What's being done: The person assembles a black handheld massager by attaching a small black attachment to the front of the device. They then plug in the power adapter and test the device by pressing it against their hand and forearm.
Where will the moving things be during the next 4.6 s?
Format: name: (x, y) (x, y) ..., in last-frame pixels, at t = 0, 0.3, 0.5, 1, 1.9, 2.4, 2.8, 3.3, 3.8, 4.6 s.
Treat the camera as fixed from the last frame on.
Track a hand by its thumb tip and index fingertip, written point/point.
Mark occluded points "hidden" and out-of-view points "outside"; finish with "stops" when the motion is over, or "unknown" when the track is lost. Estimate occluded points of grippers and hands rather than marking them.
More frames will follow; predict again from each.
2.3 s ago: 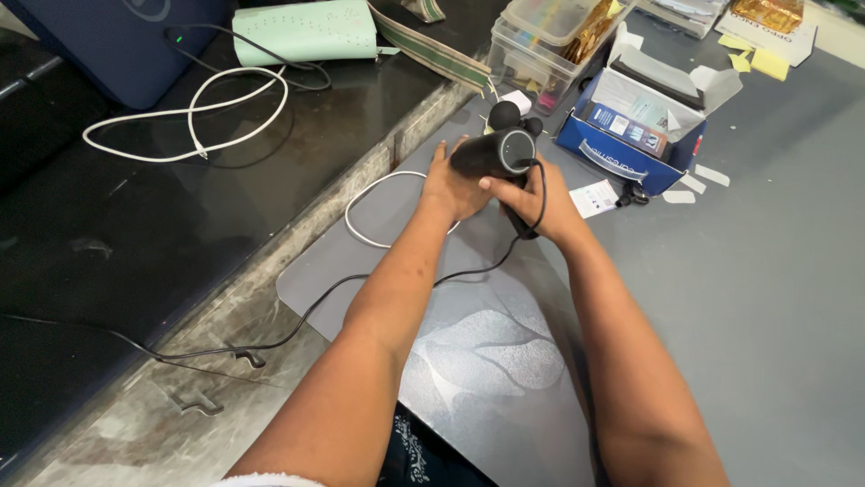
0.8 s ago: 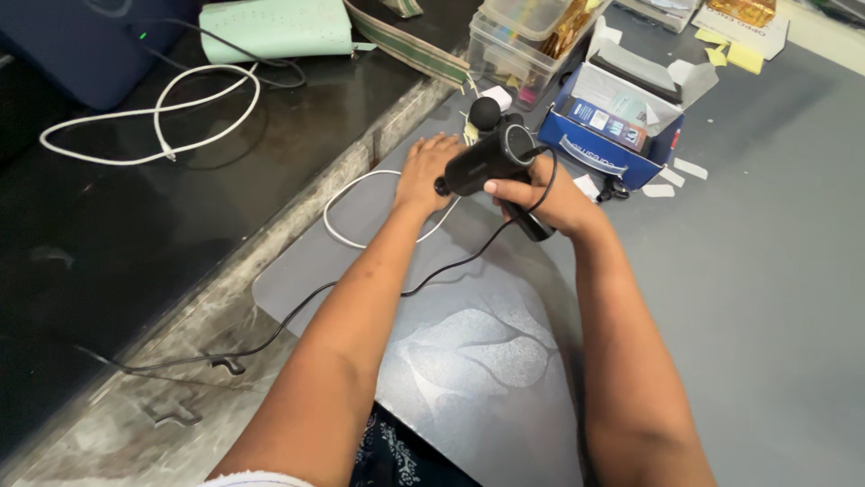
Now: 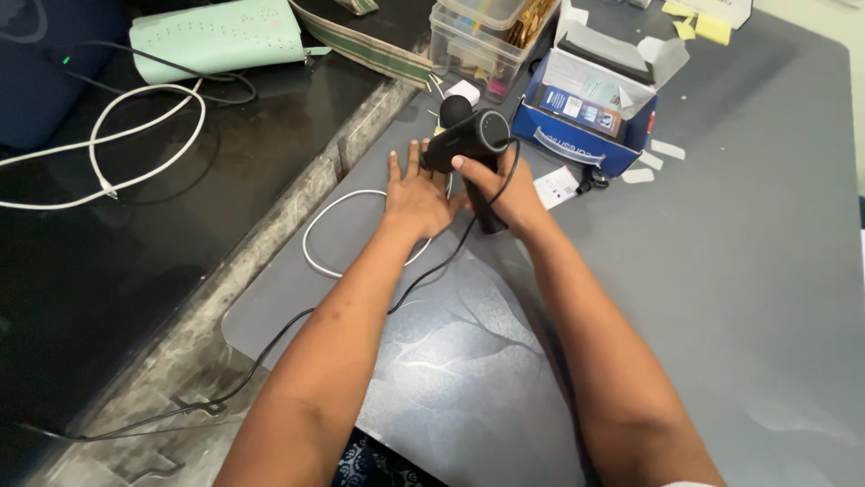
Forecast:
black handheld massage gun with cord: (469, 146) (464, 154) (464, 148) (446, 120) (423, 136) (486, 154) (493, 149) (486, 145) (480, 148) (470, 151)
left hand: (464, 195)/(441, 146) (464, 196)/(452, 151) (464, 195)/(450, 154) (469, 200)/(441, 151) (456, 207)/(452, 163) (474, 202)/(453, 164) (470, 201)/(440, 160) stops
right hand: (455, 161)/(463, 166) (455, 178)/(459, 171) (447, 171)/(461, 153) (428, 130)/(451, 120) (405, 159)/(438, 131) (474, 176)/(481, 172) (473, 164)/(486, 165) (472, 158)/(485, 152) (464, 166)/(476, 161) (451, 172)/(461, 170)

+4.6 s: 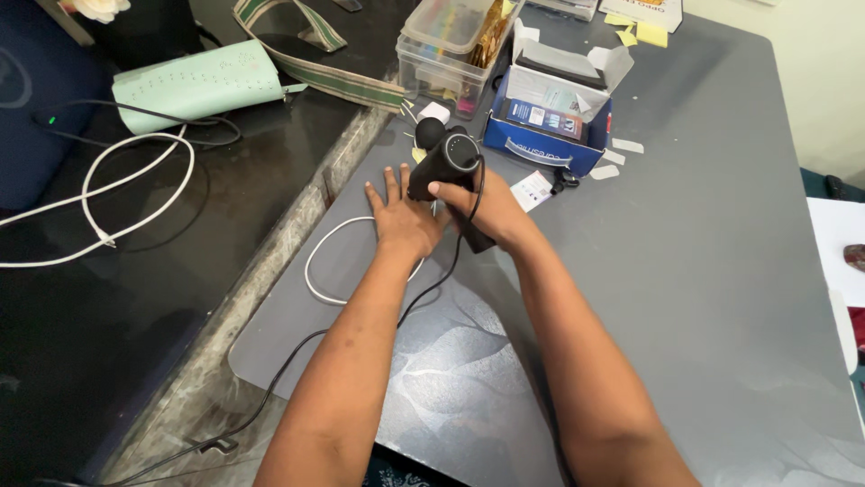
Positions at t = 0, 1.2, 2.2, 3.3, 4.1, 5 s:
black handheld massage gun with cord: (449, 166) (462, 185) (464, 178) (459, 206) (446, 191) (371, 261)
left hand: (448, 210)/(424, 173) (417, 204)/(420, 175) (412, 202)/(412, 175) (426, 191)/(408, 168) (423, 205)/(416, 167) (424, 201)/(416, 172)
right hand: (433, 188)/(442, 185) (467, 202)/(463, 203) (464, 198)/(467, 198) (471, 217)/(461, 215) (449, 215)/(448, 212) (391, 287)/(388, 272)

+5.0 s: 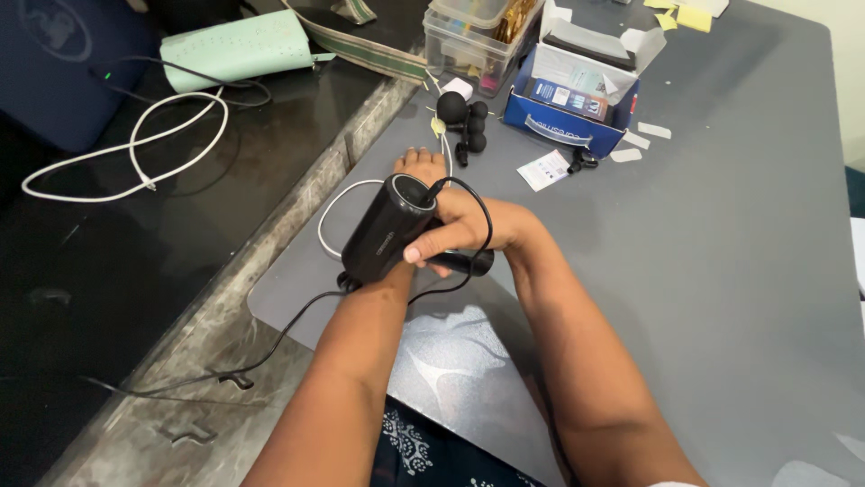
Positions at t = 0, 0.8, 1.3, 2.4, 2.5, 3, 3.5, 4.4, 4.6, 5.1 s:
black handheld massage gun with cord: (393, 229) (437, 187) (434, 203) (467, 135) (468, 134) (390, 112) (413, 193) (433, 180) (431, 199) (372, 216)
left hand: (451, 181)/(445, 151) (448, 177)/(440, 160) (444, 176)/(436, 165) (392, 141)/(393, 138) (406, 134)/(409, 128) (418, 132)/(397, 122) (425, 231)/(402, 207) (447, 211)/(418, 195) (447, 234)/(430, 210) (395, 251)/(371, 235)
right hand: (410, 254)/(408, 242) (451, 201)/(445, 202) (455, 220)/(445, 219) (464, 150)/(461, 151) (454, 154)/(459, 138) (425, 195)/(429, 138) (414, 207)/(429, 156) (409, 210)/(405, 160) (376, 184)/(390, 131) (325, 199)/(318, 134)

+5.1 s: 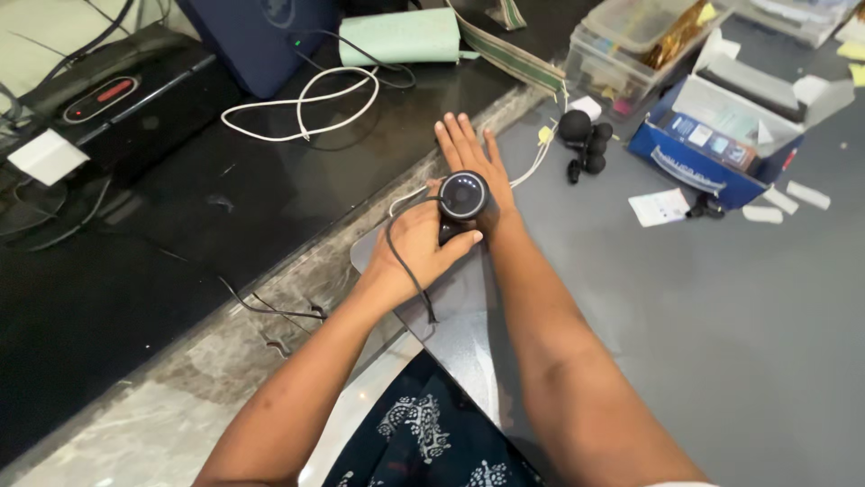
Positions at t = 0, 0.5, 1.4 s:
black handheld massage gun with cord: (464, 202) (433, 143) (501, 209)
left hand: (475, 237)/(458, 219) (454, 168)/(418, 127) (507, 237)/(497, 231)
right hand: (428, 182)/(438, 123) (435, 181)/(429, 143) (419, 206)/(431, 131)

